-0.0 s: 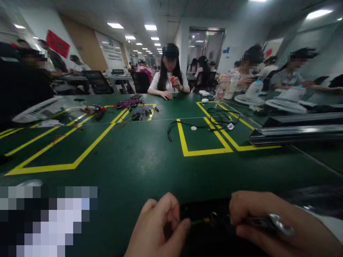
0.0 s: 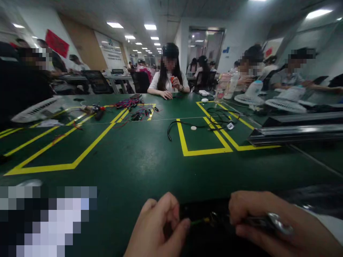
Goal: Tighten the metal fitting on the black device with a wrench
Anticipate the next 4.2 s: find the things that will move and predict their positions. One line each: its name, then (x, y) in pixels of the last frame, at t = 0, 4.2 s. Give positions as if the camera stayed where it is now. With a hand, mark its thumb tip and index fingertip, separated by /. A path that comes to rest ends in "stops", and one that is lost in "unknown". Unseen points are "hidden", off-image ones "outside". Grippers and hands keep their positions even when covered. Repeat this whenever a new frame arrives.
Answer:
right hand: (240, 229)/(244, 242) (235, 224)/(239, 233)

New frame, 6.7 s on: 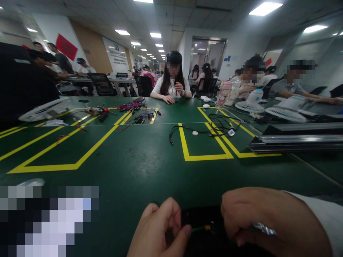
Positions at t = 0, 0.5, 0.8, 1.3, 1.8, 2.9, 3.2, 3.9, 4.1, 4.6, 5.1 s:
silver metal wrench: (256, 227) (261, 228) (257, 228) (255, 225) (250, 217) (258, 231) (253, 225) (251, 224) (250, 225) (247, 212) (254, 223)
right hand: (232, 232)/(235, 247) (222, 220)/(229, 218) (216, 218)/(223, 215) (230, 225)/(238, 243) (230, 224)/(237, 238) (232, 236)/(237, 248) (229, 227)/(240, 246) (227, 229)/(240, 245) (228, 231)/(239, 247) (229, 222)/(238, 236) (229, 223)/(238, 239)

